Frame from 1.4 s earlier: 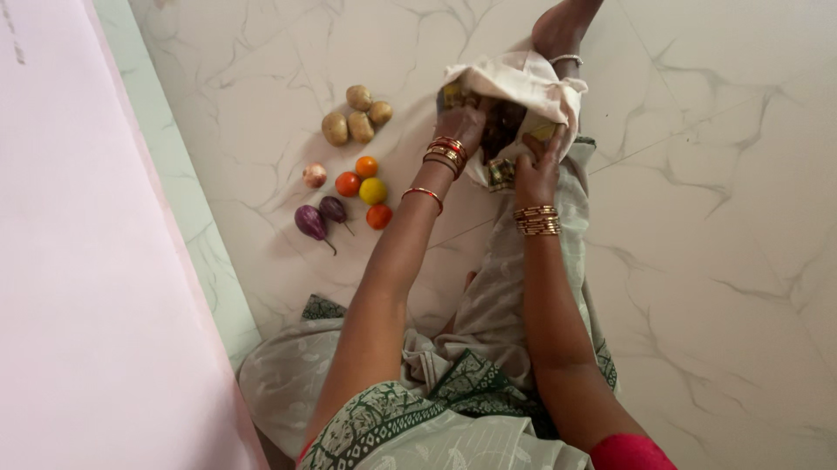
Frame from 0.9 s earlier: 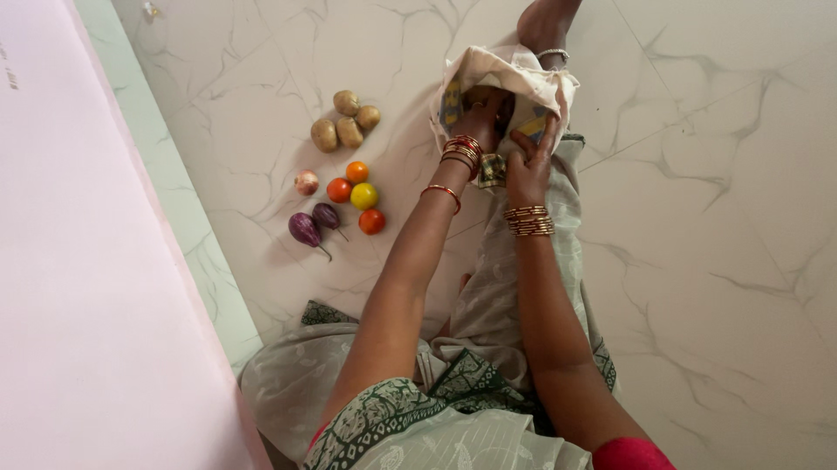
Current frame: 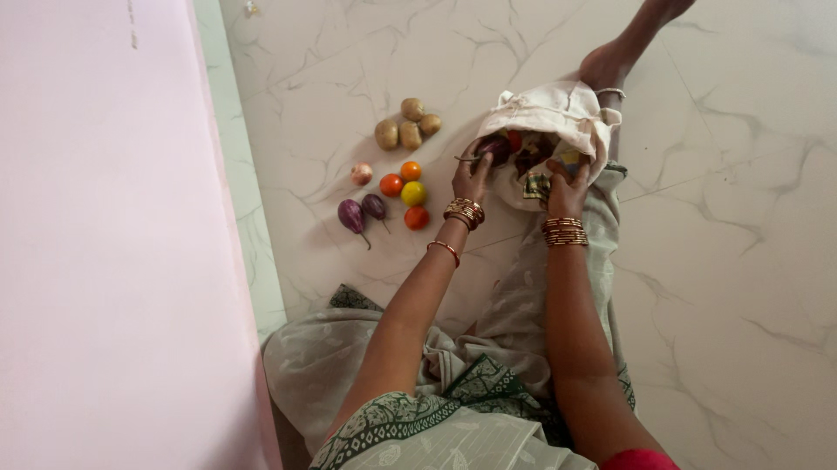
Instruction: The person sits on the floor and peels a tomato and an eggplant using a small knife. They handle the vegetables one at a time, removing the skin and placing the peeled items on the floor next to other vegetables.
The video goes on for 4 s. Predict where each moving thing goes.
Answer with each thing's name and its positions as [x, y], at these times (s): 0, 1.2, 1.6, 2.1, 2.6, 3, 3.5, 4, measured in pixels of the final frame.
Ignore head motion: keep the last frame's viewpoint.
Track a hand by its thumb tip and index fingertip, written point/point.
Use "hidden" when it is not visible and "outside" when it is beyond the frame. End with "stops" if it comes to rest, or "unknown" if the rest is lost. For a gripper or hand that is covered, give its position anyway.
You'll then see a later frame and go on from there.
white printed cloth bag: [544, 137] [518, 149] stops
purple eggplant: [493, 149] [425, 260] [433, 262] [419, 267] [419, 262] [418, 267] [396, 263] [420, 271]
small green checkered cloth: [536, 187] [536, 187] [454, 271] [427, 269] [387, 291] [416, 265] [376, 287] [421, 264]
left hand: [491, 154]/[480, 140] [415, 275]/[410, 260] [425, 278]/[420, 268] [411, 274]/[417, 263] [406, 271]/[414, 268] [404, 275]/[418, 266] [384, 273]/[393, 257] [406, 278]/[414, 258]
right hand: [555, 178]/[584, 154] [485, 228]/[480, 210] [458, 253]/[452, 247] [434, 267]/[429, 256] [404, 298]/[390, 288] [423, 257]/[417, 247] [409, 300]/[384, 289] [432, 260]/[421, 248]

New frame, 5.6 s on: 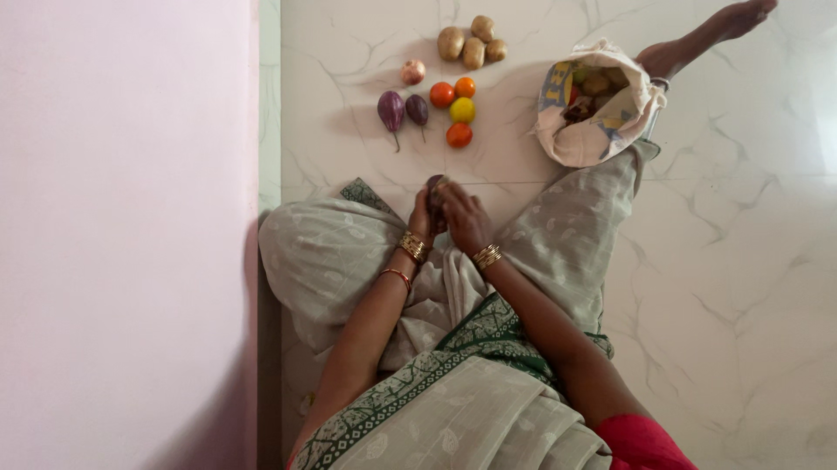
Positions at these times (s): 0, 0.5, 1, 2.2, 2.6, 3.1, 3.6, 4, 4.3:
purple eggplant: [435, 192] [444, 192] [449, 198] [457, 201] [442, 193] stops
small green checkered cloth: [441, 191] [459, 185] [454, 177] [469, 187] [470, 194] [472, 198] [471, 202] [479, 196] [477, 191]
left hand: [422, 184]/[444, 198] [425, 184]/[448, 196] [436, 184]/[454, 206] [441, 186]/[460, 211] [424, 180]/[450, 198] [433, 180]/[452, 199] [435, 179]/[454, 192] [436, 180]/[456, 190] [429, 180]/[450, 193]
right hand: [447, 206]/[441, 188] [462, 198]/[461, 178] [463, 200]/[459, 180] [480, 189]/[469, 181] [484, 191]/[476, 186] [479, 191]/[478, 188] [473, 198]/[473, 189] [485, 192]/[482, 189] [483, 187]/[481, 177]

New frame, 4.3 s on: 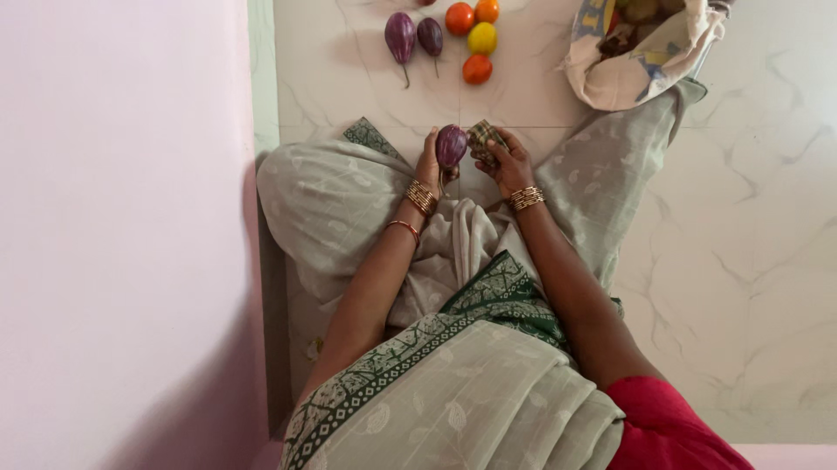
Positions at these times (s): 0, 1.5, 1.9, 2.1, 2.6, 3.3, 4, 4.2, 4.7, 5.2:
purple eggplant: [450, 146] [452, 150] [440, 143] [442, 143] [432, 139] [440, 140] [448, 148] [445, 146] [450, 151] [442, 145]
small green checkered cloth: [485, 141] [458, 131] [447, 141] [447, 129] [438, 137] [456, 137] [461, 140] [457, 141] [457, 134] [437, 140]
left hand: [433, 127]/[456, 143] [438, 131]/[458, 153] [425, 129]/[449, 140] [430, 128]/[451, 141] [414, 128]/[441, 136] [421, 123]/[447, 131] [435, 128]/[456, 143] [432, 127]/[455, 147] [436, 133]/[461, 155] [426, 131]/[449, 138]
right hand: [492, 137]/[491, 125] [472, 139]/[458, 121] [459, 162]/[450, 141] [456, 145]/[449, 127] [452, 158]/[443, 140] [463, 141]/[458, 127] [455, 147]/[458, 125] [460, 153]/[457, 130] [472, 138]/[456, 120] [453, 166]/[440, 146]

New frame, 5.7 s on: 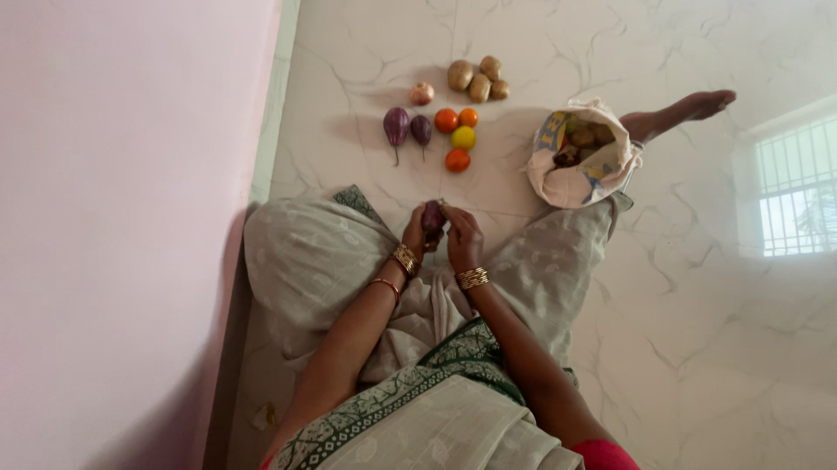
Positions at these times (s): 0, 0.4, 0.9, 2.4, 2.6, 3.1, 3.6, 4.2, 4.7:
small green checkered cloth: [443, 206] [434, 199] [425, 219] [450, 205] [428, 210] [454, 199] [445, 206] [447, 215] [456, 204]
left hand: [420, 203]/[440, 220] [421, 204]/[440, 215] [409, 203]/[432, 202] [416, 201]/[444, 213] [411, 202]/[429, 200] [423, 200]/[448, 214] [422, 209]/[445, 210] [421, 201]/[447, 217] [432, 209]/[452, 219]
right hand: [454, 225]/[445, 206] [449, 209]/[437, 196] [438, 243]/[424, 226] [462, 217]/[457, 202] [436, 232]/[423, 218] [465, 212]/[456, 195] [454, 226]/[441, 212] [456, 239]/[446, 221] [466, 207]/[456, 198]

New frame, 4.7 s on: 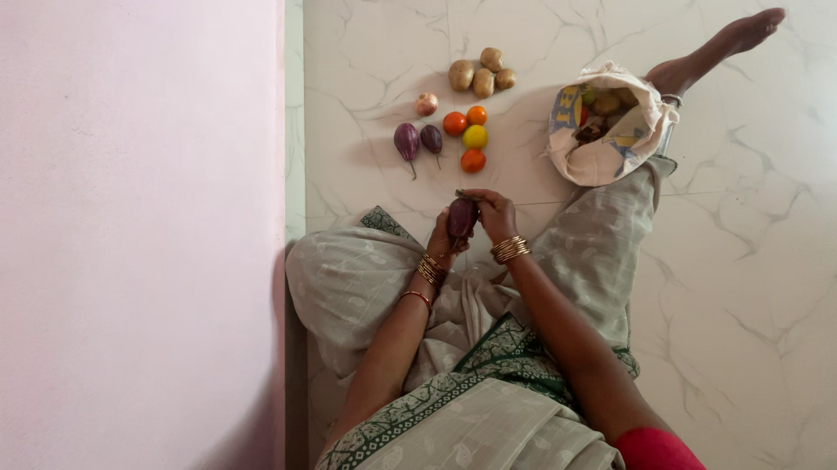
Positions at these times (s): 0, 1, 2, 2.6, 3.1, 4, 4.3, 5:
purple eggplant: [460, 217] [451, 213] [455, 213] [455, 217] [442, 207] [440, 211] [440, 212] [448, 218]
small green checkered cloth: [467, 197] [460, 199] [465, 205] [457, 197] [436, 209] [435, 199] [450, 205] [451, 200]
left hand: [444, 207]/[466, 213] [431, 204]/[460, 221] [438, 204]/[465, 219] [439, 205]/[462, 226] [424, 205]/[452, 207] [425, 208]/[451, 210] [421, 204]/[451, 219] [432, 207]/[459, 224]
right hand: [478, 198]/[467, 192] [465, 196]/[458, 192] [468, 208]/[468, 199] [460, 196]/[458, 192] [441, 231]/[432, 215] [437, 209]/[434, 197] [454, 208]/[452, 196] [458, 199]/[452, 193]

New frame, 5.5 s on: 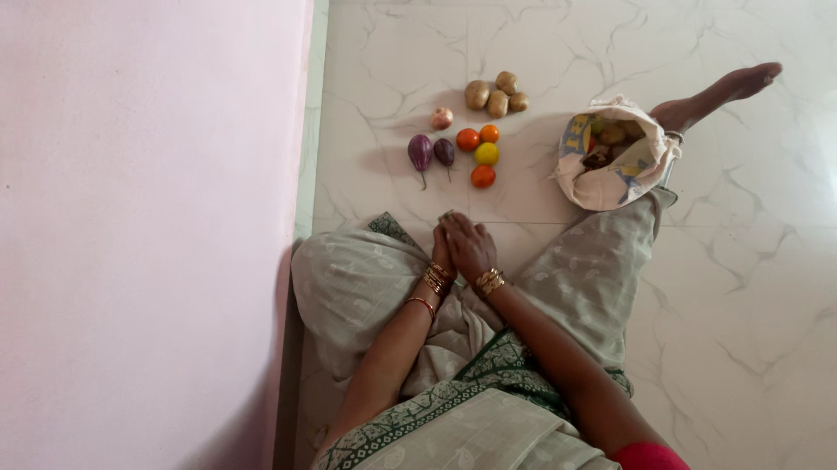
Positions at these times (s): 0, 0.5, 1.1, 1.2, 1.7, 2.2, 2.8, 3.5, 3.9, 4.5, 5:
purple eggplant: [456, 224] [451, 217] [461, 224] [464, 221] [455, 224] [471, 235] [448, 224] [460, 233] [467, 238] [469, 240] [454, 229]
small green checkered cloth: [449, 217] [464, 213] [463, 202] [472, 204] [456, 217] [476, 218] [450, 234] [463, 224] [471, 221] [472, 222] [463, 224]
left hand: [437, 220]/[462, 220] [433, 209]/[461, 222] [446, 209]/[471, 233] [448, 209]/[473, 231] [442, 215]/[464, 224] [459, 220]/[476, 245] [428, 218]/[455, 225] [455, 220]/[469, 236] [458, 221]/[470, 244] [460, 221]/[473, 244] [438, 218]/[460, 232]
right hand: [450, 238]/[444, 221] [469, 223]/[467, 208] [473, 204]/[466, 195] [481, 202]/[471, 198] [462, 238]/[457, 220] [483, 228]/[481, 215] [456, 252]/[452, 234] [468, 242]/[464, 226] [476, 229]/[473, 216] [478, 227]/[475, 215] [465, 241]/[463, 227]

